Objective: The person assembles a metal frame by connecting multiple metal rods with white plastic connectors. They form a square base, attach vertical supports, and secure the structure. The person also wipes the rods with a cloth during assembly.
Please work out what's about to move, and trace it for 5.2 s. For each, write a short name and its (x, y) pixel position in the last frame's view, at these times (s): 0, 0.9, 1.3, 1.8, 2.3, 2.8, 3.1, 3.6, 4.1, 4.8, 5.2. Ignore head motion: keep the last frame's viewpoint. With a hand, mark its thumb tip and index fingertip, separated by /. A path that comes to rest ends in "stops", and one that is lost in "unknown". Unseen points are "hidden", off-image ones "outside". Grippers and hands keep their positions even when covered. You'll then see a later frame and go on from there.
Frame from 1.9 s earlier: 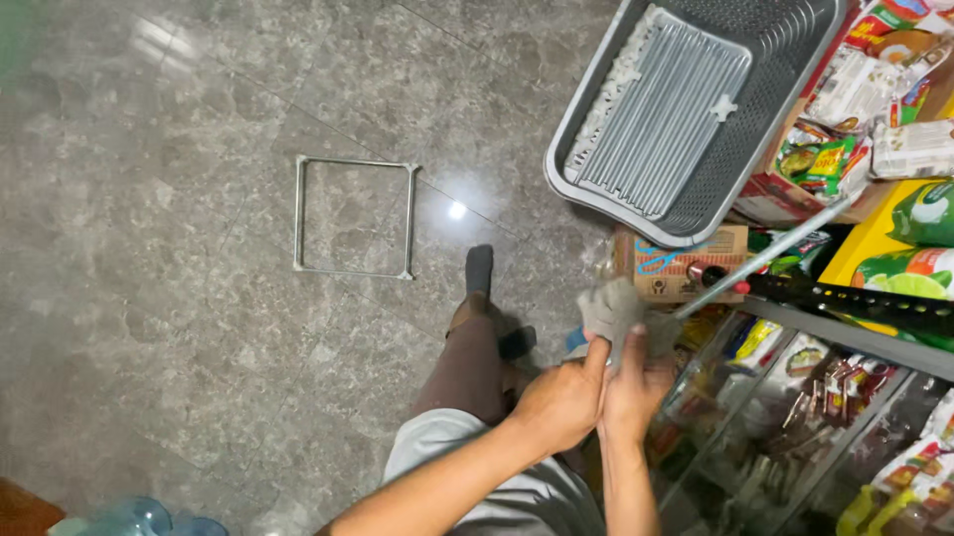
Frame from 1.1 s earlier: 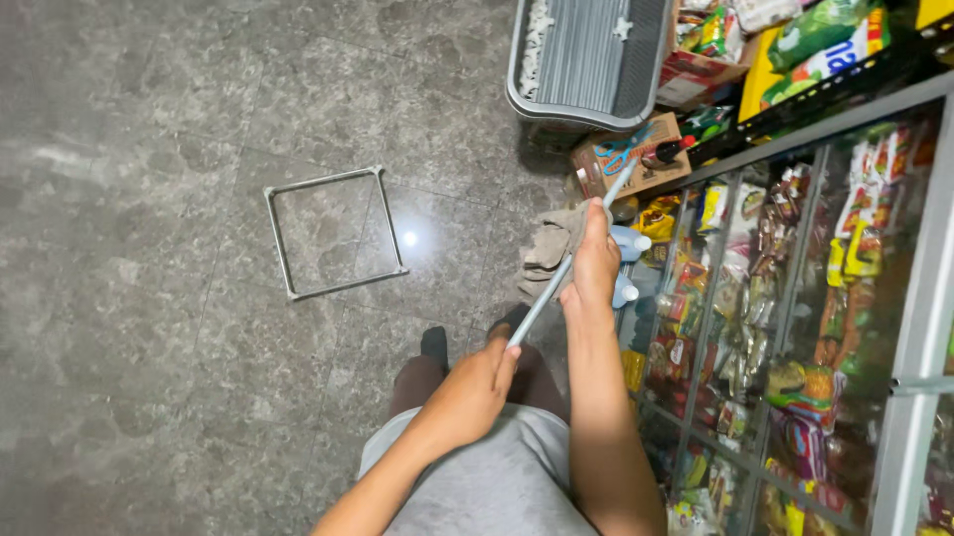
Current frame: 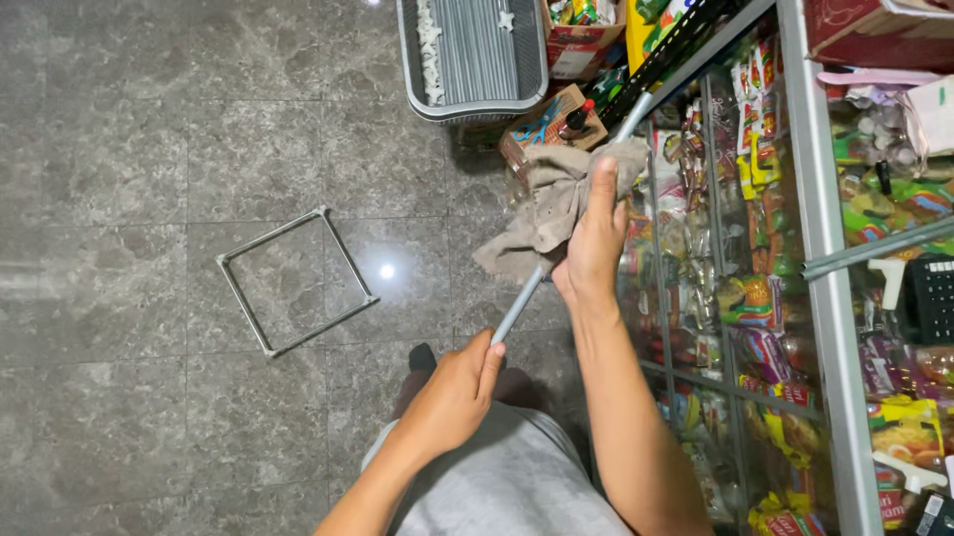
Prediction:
grey-beige cloth: (552, 205) (459, 300) (463, 361) (494, 397) (544, 351) (557, 283) (659, 291) (819, 399) (880, 365) (908, 386) (908, 386)
grey metal rod: (563, 229) (421, 184) (432, 216) (463, 232) (459, 197) (596, 287) (632, 337) (684, 277) (702, 288) (638, 306) (507, 353)
white plastic corner connector: (888, 277) (888, 277) (888, 277) (888, 277) (888, 277) (888, 277) (888, 277) (888, 277) (888, 277) (920, 283) (658, 322)
left hand: (501, 345)/(489, 362) (402, 153)/(425, 181) (409, 164)/(431, 188) (447, 186)/(475, 206) (451, 256)/(467, 282) (531, 346)/(518, 356) (538, 389)/(513, 402) (617, 324)/(599, 351) (672, 319)/(674, 332) (600, 339)/(590, 344) (463, 368)/(461, 364)
right hand: (607, 169)/(571, 164) (455, 302)/(471, 293) (465, 340)/(472, 336) (501, 363)/(491, 364) (567, 327)/(536, 325) (606, 263)/(584, 270) (753, 287)/(724, 274) (938, 415)/(931, 388) (925, 346)/outside (899, 290)/(934, 271) (670, 307)/(660, 300)

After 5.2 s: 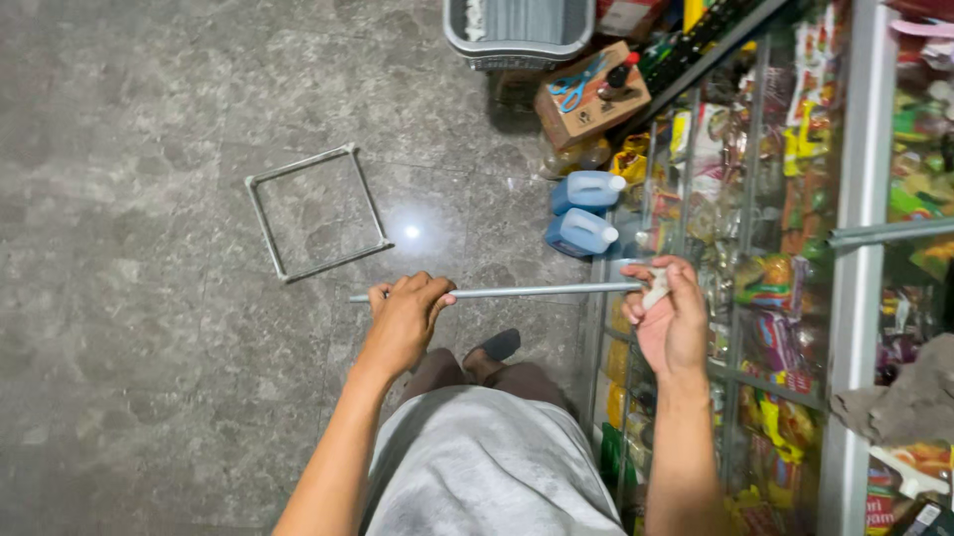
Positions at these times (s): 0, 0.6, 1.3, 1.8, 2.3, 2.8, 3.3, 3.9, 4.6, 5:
grey metal rod: (499, 292) (368, 294) (249, 310) (242, 324) (245, 336) (206, 299) (203, 316) (107, 318) (84, 318) (175, 311)
white plastic corner connector: (656, 286) (510, 289) (460, 314) (465, 310) (454, 316) (431, 320) (430, 335) (414, 346) (406, 358) (431, 339)
left hand: (454, 298)/(453, 296) (344, 307)/(314, 304) (335, 309)/(347, 306) (330, 322)/(344, 318) (335, 326)/(348, 321) (304, 308)/(321, 302) (303, 322)/(319, 319) (192, 303)/(244, 333) (196, 296)/(257, 342) (266, 293)/(310, 332)
right hand: (670, 272)/(662, 264) (498, 278)/(507, 268) (476, 318)/(464, 267) (484, 313)/(466, 263) (466, 329)/(458, 289) (424, 329)/(428, 306) (428, 340)/(438, 327) (406, 354)/(421, 340) (395, 360)/(414, 353) (422, 345)/(437, 334)

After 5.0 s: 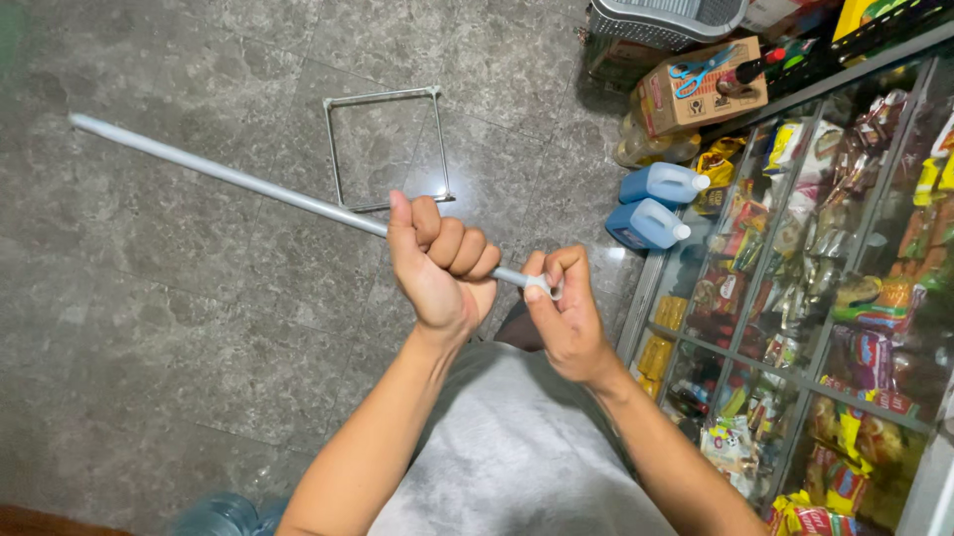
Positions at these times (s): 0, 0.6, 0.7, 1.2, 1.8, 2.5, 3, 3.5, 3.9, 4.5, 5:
grey metal rod: (301, 201) (478, 252) (479, 252) (487, 261) (538, 168) (697, 91) (765, 60) (762, 81) (679, 82) (608, 88) (581, 95)
grey metal rod: hidden hidden hidden outside outside outside outside outside outside (889, 311) (767, 285)
white plastic corner connector: (543, 284) (640, 293) (638, 293) (639, 301) (645, 292) (710, 270) (751, 258) (724, 256) (651, 255) (581, 263) (550, 254)
left hand: (389, 202)/(423, 253) (304, 192)/(341, 200) (314, 188)/(346, 210) (318, 208)/(366, 215) (632, 270)/(647, 280) (711, 237)/(707, 257) (755, 226)/(749, 248) (726, 204)/(723, 246) (647, 197)/(651, 243) (576, 205)/(577, 245) (544, 196)/(538, 234)
right hand: (529, 289)/(548, 281) (621, 287)/(632, 282) (618, 288)/(632, 289) (651, 296)/(648, 281) (659, 294)/(665, 285) outside/(923, 253) outside/(949, 245) (837, 282)/(839, 281) (725, 270)/(730, 268) (617, 270)/(616, 263) (638, 285)/(655, 263)

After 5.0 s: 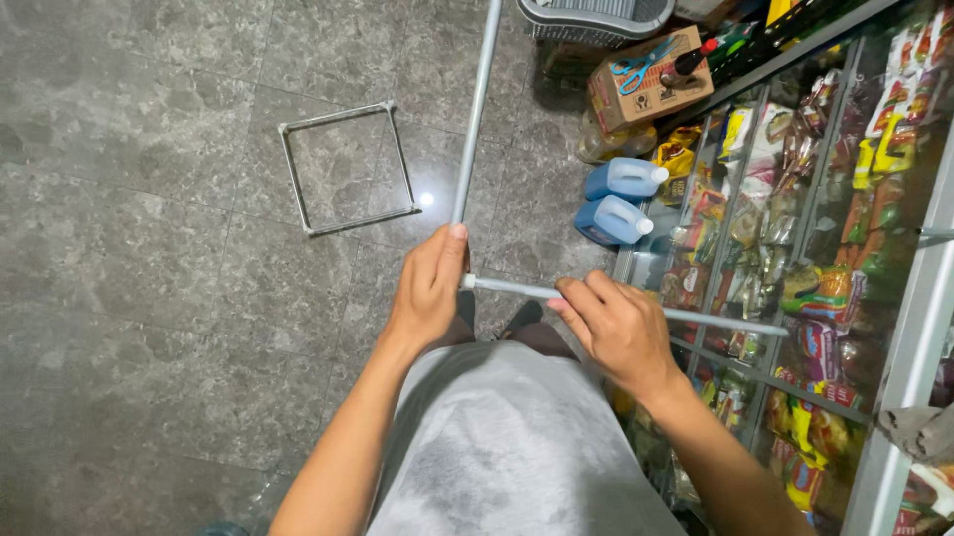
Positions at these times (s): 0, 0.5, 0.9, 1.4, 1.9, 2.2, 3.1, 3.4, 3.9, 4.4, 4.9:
grey metal rod: (474, 127) (501, 131) (479, 122) (566, 171) (553, 168) (561, 195) (360, 251) (264, 293) (215, 319) (238, 317) (243, 334)
grey metal rod: (630, 307) (611, 340) (630, 298) (667, 318) (697, 376) (732, 412) (551, 400) (465, 424) (429, 447) (451, 450) (469, 456)
white plastic corner connector: (467, 281) (460, 286) (469, 277) (497, 239) (506, 311) (518, 352) (380, 373) (304, 416) (268, 449) (282, 461) (302, 487)
white plastic corner connector: outside outside outside outside outside outside (718, 358) (637, 337) (605, 351) (618, 350) (627, 343)
left hand: (450, 227)/(456, 261) (456, 231)/(458, 261) (454, 231)/(461, 262) (586, 282)/(579, 252) (680, 370)/(656, 354) (695, 389)/(682, 369) (596, 376)/(586, 361) (525, 385)/(517, 367) (488, 396)/(486, 378) (511, 399)/(506, 380) (535, 400)/(532, 378)
right hand: (550, 304)/(565, 281) (535, 311)/(546, 324) (553, 290)/(567, 286) (634, 331)/(643, 320) (902, 454)/(928, 445) outside (739, 363)/(736, 352) (652, 335)/(638, 325) (618, 341)/(603, 341) (623, 334)/(614, 334) (635, 327)/(623, 329)

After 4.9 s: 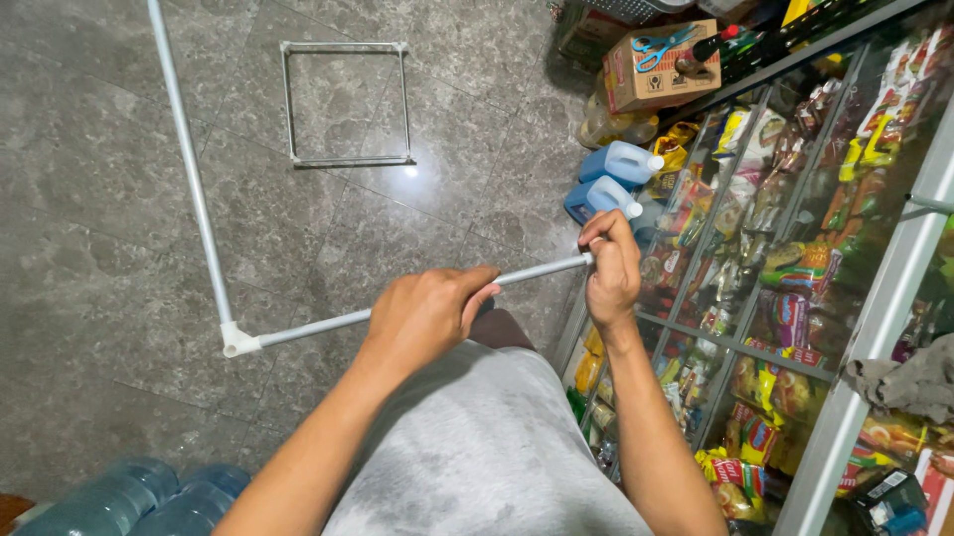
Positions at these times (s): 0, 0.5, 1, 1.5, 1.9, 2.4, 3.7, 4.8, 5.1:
grey metal rod: (188, 161) (214, 179) (201, 102) outside outside outside hidden hidden hidden
grey metal rod: (423, 301) (436, 297) (416, 274) (428, 124) (526, 108) (510, 103) (335, 98) (326, 113) (346, 111)
grey metal rod: (933, 204) (933, 204) (933, 204) (933, 204) (933, 204) outside (677, 188) (546, 211) (541, 235)
white plastic corner connector: (237, 341) (264, 345) (254, 279) outside outside outside hidden hidden hidden
white plastic corner connector: (590, 255) (596, 244) (566, 254) (593, 244) (655, 237) (630, 233) (447, 268) (405, 271) (405, 269)
left hand: (494, 290)/(494, 274) (498, 286)/(498, 270) (481, 276)/(478, 261) (532, 247)/(527, 214) (609, 212)/(623, 232) (582, 207)/(588, 229) (412, 222)/(439, 241) (377, 224)/(401, 247) (379, 221)/(402, 245)
right hand: (600, 239)/(589, 241) (605, 229)/(588, 222) (563, 250)/(550, 255) (597, 244)/(575, 244) (714, 255)/(695, 246) (890, 197)/(859, 189) (522, 233)/(506, 232) (482, 250)/(488, 220) (475, 261)/(505, 252)

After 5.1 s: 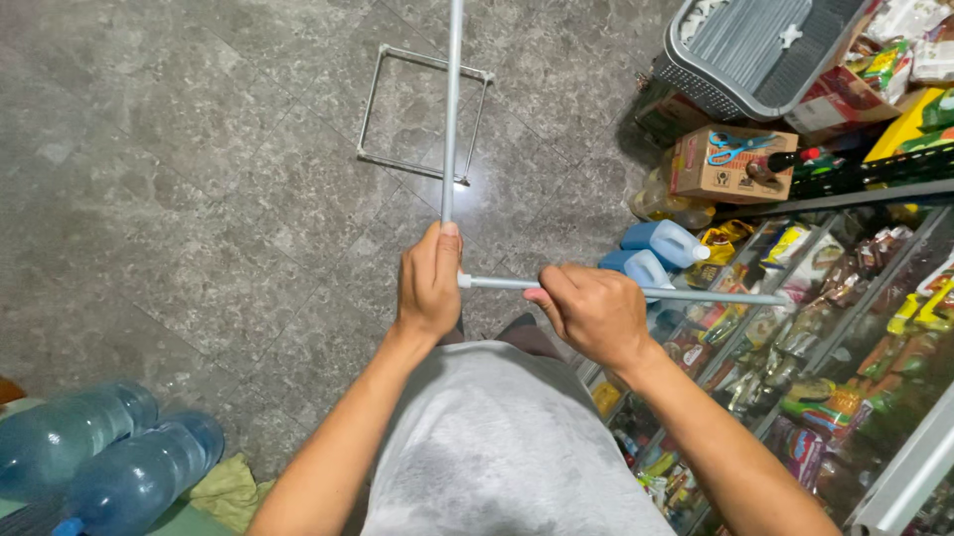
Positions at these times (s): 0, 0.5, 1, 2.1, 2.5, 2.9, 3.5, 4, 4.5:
grey metal rod: hidden hidden (381, 33) (508, 126) (525, 99) (499, 104) (443, 262) (447, 315) (472, 328)
grey metal rod: (452, 119) (454, 129) (411, 198) (572, 192) (594, 186) (592, 172) (635, 278) (616, 310) (583, 319)
grey metal rod: (629, 292) (619, 297) (631, 164) (613, 106) (605, 71) (590, 8) (667, 29) (618, 94) (551, 137)
white plastic corner connector: hidden hidden (319, 111) (519, 179) (542, 165) (535, 169) (524, 352) (542, 399) (555, 405)
white plastic corner connector: (464, 280) (461, 289) (510, 283) (626, 188) (662, 192) (672, 157) (772, 156) (664, 202) (597, 230)
square metal rod frame with white corners: (425, 116) (425, 116) (425, 116) (420, 111) (419, 99) (409, 58) outside (388, 60) (382, 81)
left hand: (446, 227)/(457, 255) (447, 244)/(456, 269) (487, 265)/(507, 275) (474, 182)/(459, 173) (474, 168)/(475, 162) (433, 164)/(432, 165) (335, 105)/(333, 107) (354, 145)/(363, 158) (373, 154)/(377, 140)
right hand: (523, 293)/(554, 293) (515, 296)/(531, 302) (535, 278)/(528, 272) (616, 180)/(627, 177) (640, 187)/(651, 185) (660, 136)/(668, 134) (763, 137)/(761, 145) (691, 174)/(690, 175) (588, 265)/(614, 260)

